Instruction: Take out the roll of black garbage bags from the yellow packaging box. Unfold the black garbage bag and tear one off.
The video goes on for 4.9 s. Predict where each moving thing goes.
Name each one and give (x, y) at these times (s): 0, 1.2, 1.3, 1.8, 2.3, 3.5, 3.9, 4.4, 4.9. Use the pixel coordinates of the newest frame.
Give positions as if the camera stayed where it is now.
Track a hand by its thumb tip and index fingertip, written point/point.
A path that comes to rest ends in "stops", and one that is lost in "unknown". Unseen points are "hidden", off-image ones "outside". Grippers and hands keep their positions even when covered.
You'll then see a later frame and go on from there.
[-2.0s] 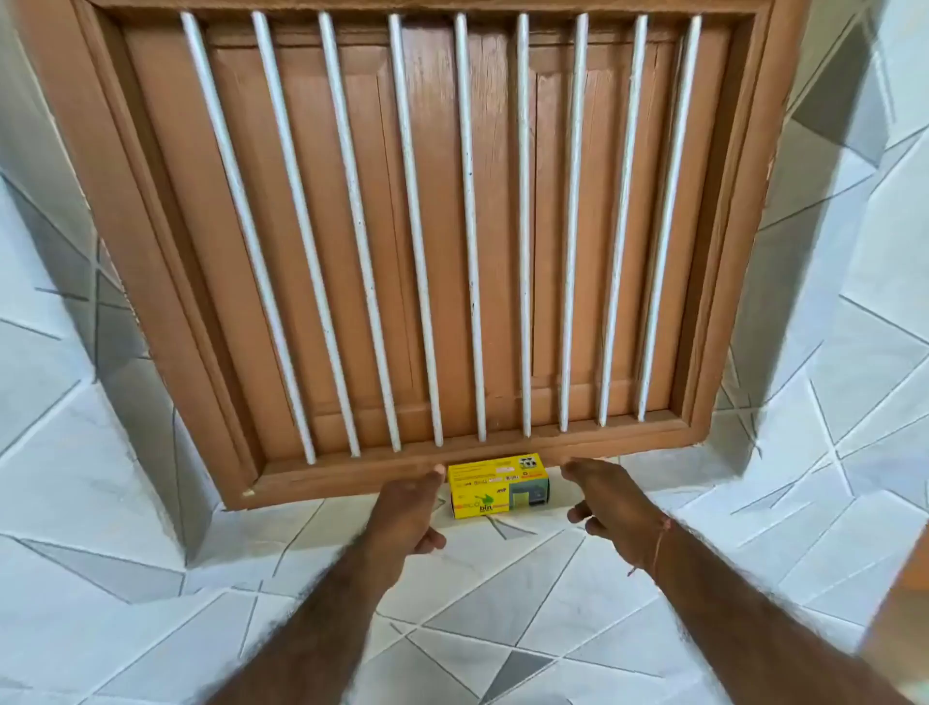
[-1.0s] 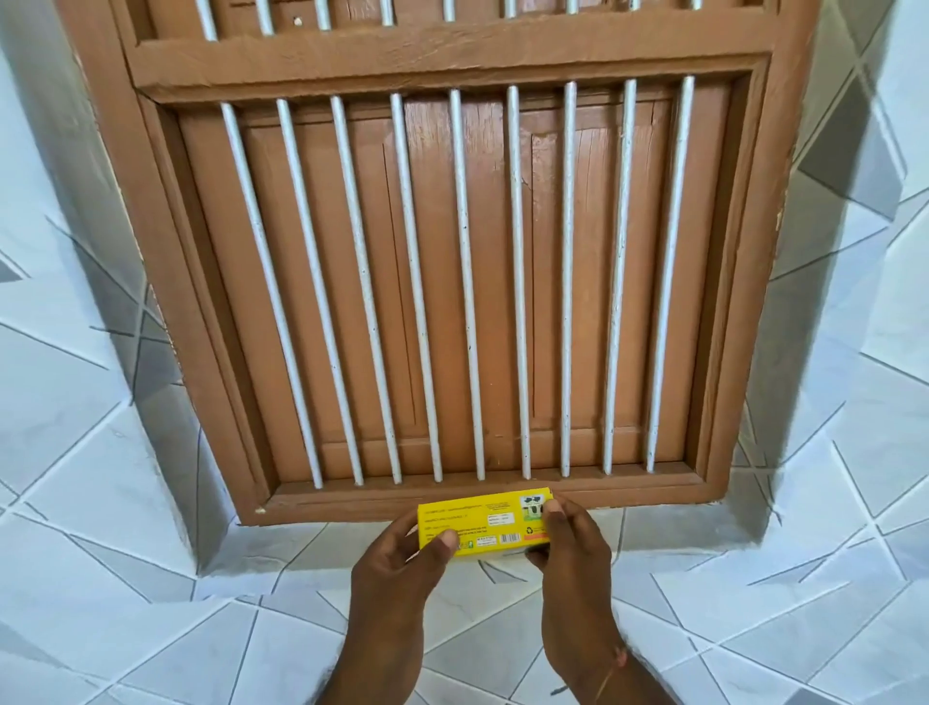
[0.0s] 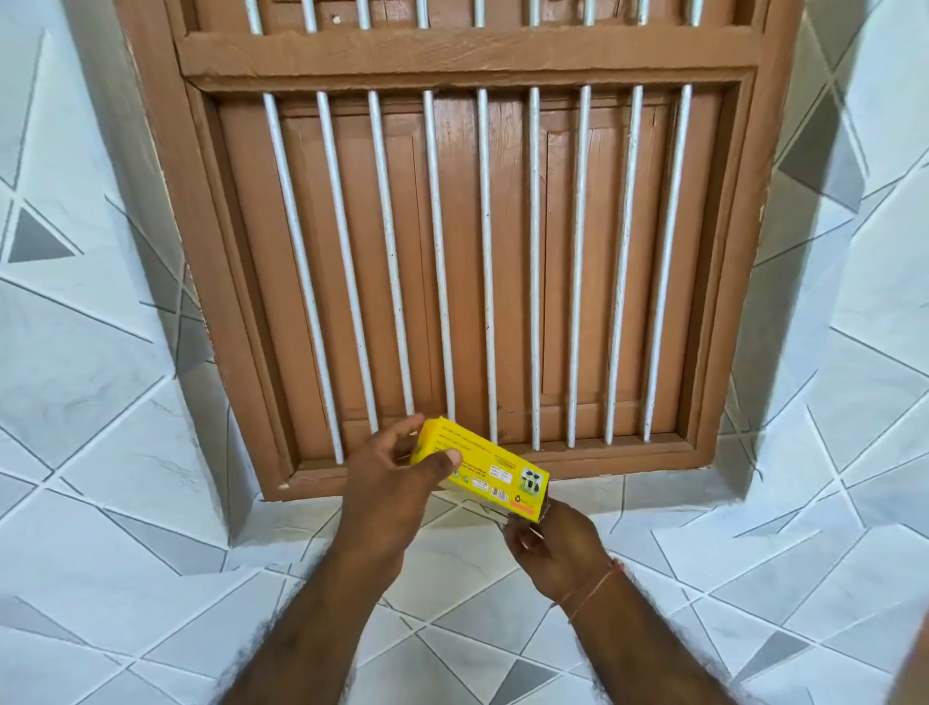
yellow packaging box: (482, 470) (433, 482) (406, 485) stops
roll of black garbage bags: hidden (578, 519) (568, 520) (509, 518) (529, 554) (600, 546) (548, 538) (623, 552) (595, 554)
single black garbage bag: hidden hidden hidden hidden (460, 523) (441, 557) (439, 615) (489, 555) (467, 594)
left hand: (458, 452)/(431, 414) (405, 480)/(387, 479) (456, 471)/(441, 461) (494, 505)/(515, 501) (418, 500)/(432, 501) (394, 504)/(367, 517) (508, 537)/(518, 521) (461, 513)/(458, 515) (456, 553)/(439, 546)
right hand: (527, 501)/(517, 495) (605, 489)/(603, 494) (587, 486)/(589, 493) (534, 483)/(502, 502) (537, 488)/(489, 499) (566, 522)/(552, 518) (515, 524)/(489, 500) (581, 507)/(556, 505) (553, 507)/(527, 495)

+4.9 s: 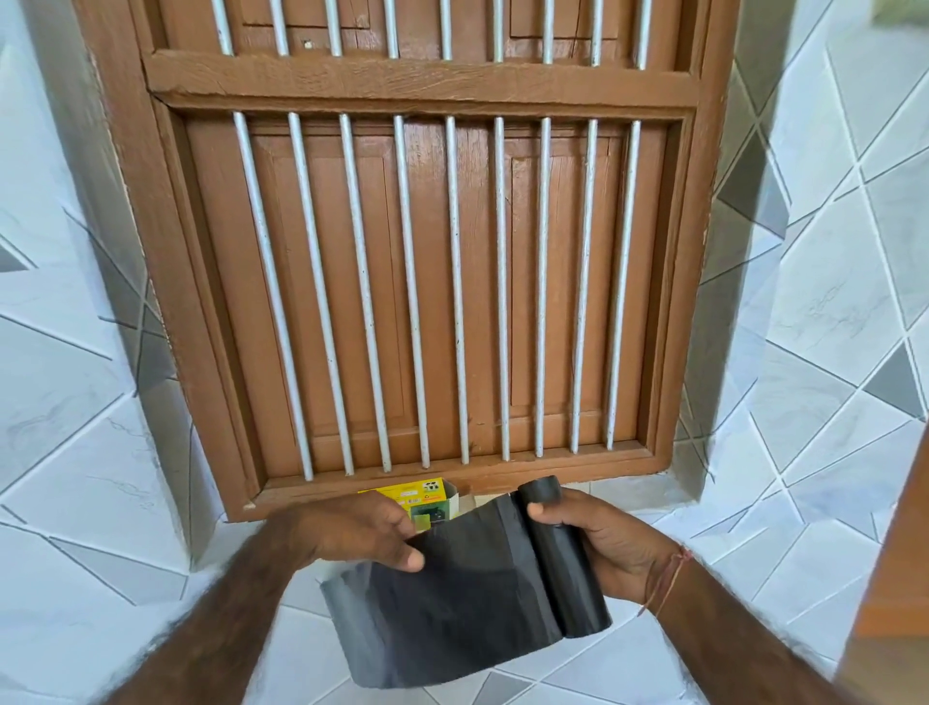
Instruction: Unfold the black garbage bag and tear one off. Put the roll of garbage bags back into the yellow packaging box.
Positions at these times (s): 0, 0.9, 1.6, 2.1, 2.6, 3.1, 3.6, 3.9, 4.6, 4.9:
yellow packaging box: (418, 499) (418, 499) (418, 499) (418, 499) (418, 499) (439, 493) (464, 489) (449, 477) (439, 462) (457, 475)
roll of black garbage bags: (565, 557) (547, 543) (521, 539) (507, 537) (610, 508) (574, 520) (555, 452) (506, 446) (453, 463) (468, 471)
single black garbage bag: (443, 603) (465, 579) (457, 582) (446, 587) (367, 617) (395, 590) (426, 596) (433, 592) (438, 574) (449, 586)
left hand: (431, 563)/(415, 558) (499, 509)/(488, 530) (480, 493)/(459, 516) (467, 494)/(451, 522) (372, 529)/(357, 546) (430, 519)/(454, 484) (462, 531)/(477, 460) (464, 521)/(455, 450) (472, 496)/(452, 430) (494, 511)/(479, 445)
right hand: (525, 513)/(500, 503) (512, 490)/(499, 480) (491, 481)/(483, 481) (481, 477)/(476, 479) (593, 457)/(593, 460) (573, 488)/(570, 471) (558, 431)/(574, 410) (512, 430)/(530, 406) (486, 460)/(507, 422) (496, 456)/(496, 448)

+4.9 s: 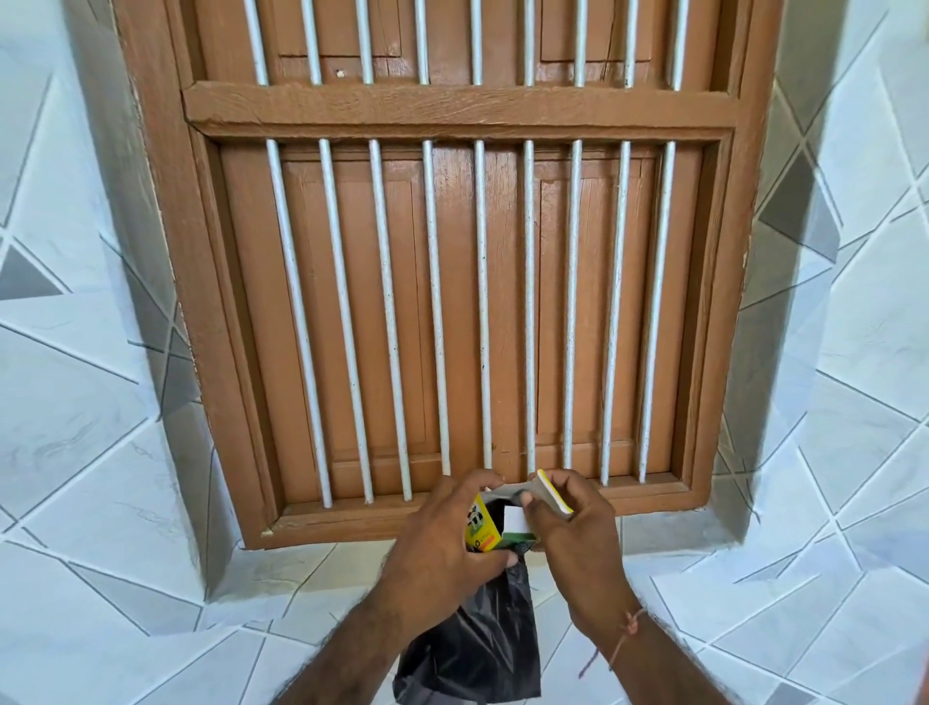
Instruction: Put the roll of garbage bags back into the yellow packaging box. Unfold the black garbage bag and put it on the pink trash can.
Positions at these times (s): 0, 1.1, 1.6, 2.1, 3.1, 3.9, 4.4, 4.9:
yellow packaging box: (491, 523) (490, 531) (480, 524) (481, 510) (488, 513) (490, 537) stops
single black garbage bag: (476, 640) (473, 647) (482, 646) (480, 632) (470, 643) (346, 668) (375, 568) (323, 681)
left hand: (524, 555)/(508, 482) (523, 561)/(496, 505) (522, 553)/(491, 472) (523, 538)/(490, 479) (509, 536)/(499, 466) (351, 538)/(334, 523) (318, 450)/(339, 465) (154, 385)/(200, 390)
right hand: (525, 493)/(525, 485) (525, 482)/(530, 479) (508, 503)/(525, 481) (501, 498)/(502, 490) (486, 521)/(486, 515) (535, 516)/(534, 516) outside/(334, 644) outside

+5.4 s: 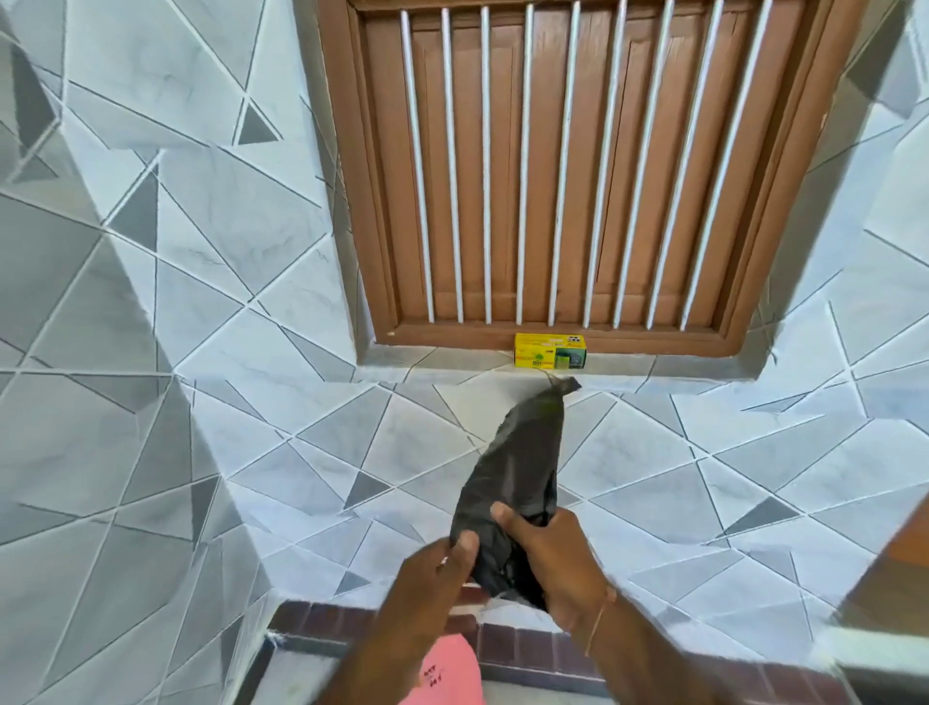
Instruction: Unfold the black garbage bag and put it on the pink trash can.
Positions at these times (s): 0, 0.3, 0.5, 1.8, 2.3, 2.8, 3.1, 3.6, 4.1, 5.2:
single black garbage bag: (515, 487) (440, 595) (373, 626) outside outside outside outside outside outside outside
left hand: (481, 530)/(488, 553) (395, 601)/(423, 583) (324, 644)/(360, 613) (326, 658)/(301, 668) (372, 686)/(354, 655) (318, 694)/outside outside (329, 653)/(356, 657) (334, 695)/(355, 671) outside
right hand: (492, 505)/(489, 504) (452, 574)/(437, 572) (392, 642)/(383, 629) (500, 671)/outside outside (575, 684)/(550, 694) (508, 642)/(474, 658) outside outside outside

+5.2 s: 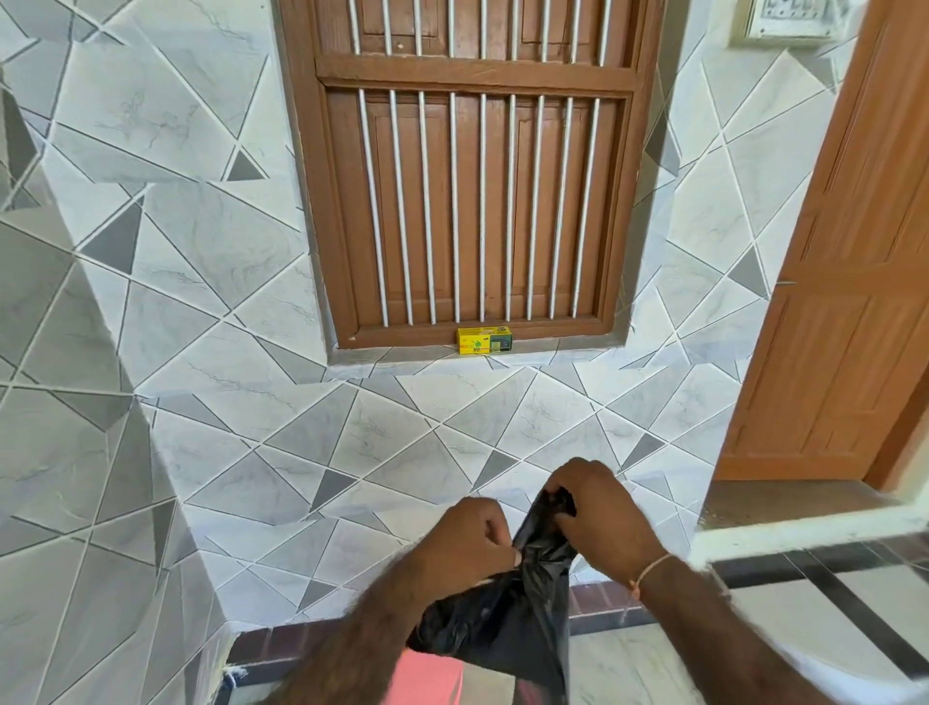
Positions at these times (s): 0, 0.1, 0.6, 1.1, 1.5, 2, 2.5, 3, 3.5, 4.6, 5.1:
single black garbage bag: (511, 611) (515, 610) (467, 591) (476, 573) (465, 548) (456, 379) (464, 588) (462, 459) outside (350, 533) (331, 529)
left hand: (520, 556)/(508, 544) (519, 570)/(511, 533) (401, 531)/(405, 517) (387, 551)/(387, 541) (370, 544)/(370, 524) (334, 479)/(337, 465) (355, 556)/(336, 543) (326, 502)/(315, 488) (369, 701)/(350, 688) (238, 597)/(240, 582) (247, 526)/(246, 497)
right hand: (563, 514)/(547, 496) (571, 510)/(535, 477) (569, 589)/(529, 554) (569, 536)/(561, 518) (568, 507)/(575, 504) (562, 462)/(572, 462) (569, 527)/(570, 516) (596, 460)/(592, 448) (583, 589)/(592, 584) (446, 552)/(459, 534) (400, 496)/(410, 476)

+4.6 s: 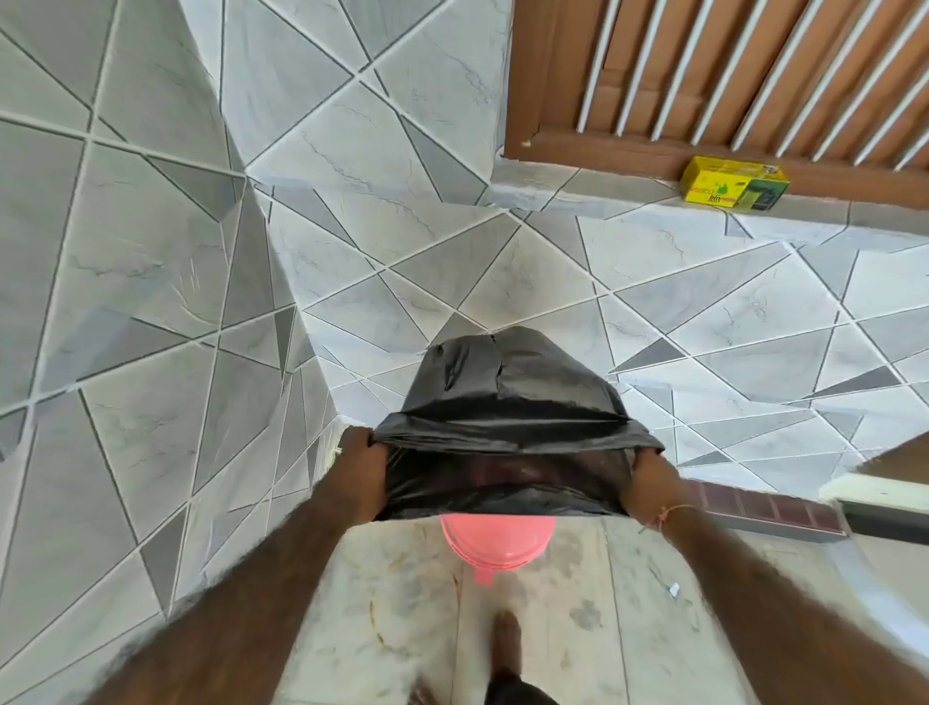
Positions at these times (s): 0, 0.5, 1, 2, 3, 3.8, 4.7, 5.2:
single black garbage bag: (508, 429) (490, 423) (471, 451) (508, 471) (494, 537) (499, 490) (499, 500) (500, 504)
left hand: (381, 473)/(380, 451) (392, 395)/(388, 355) (367, 427)/(376, 436) (469, 464)/(473, 457) (437, 538)/(430, 534) (470, 451)/(464, 454) (439, 486)/(443, 490) (446, 505)/(450, 497)
right hand: (626, 484)/(640, 461) (584, 406)/(594, 376) (572, 409)/(565, 416) (545, 473)/(540, 472) (545, 564)/(564, 566) (545, 477)/(544, 486) (543, 494)/(542, 492) (568, 527)/(561, 514)

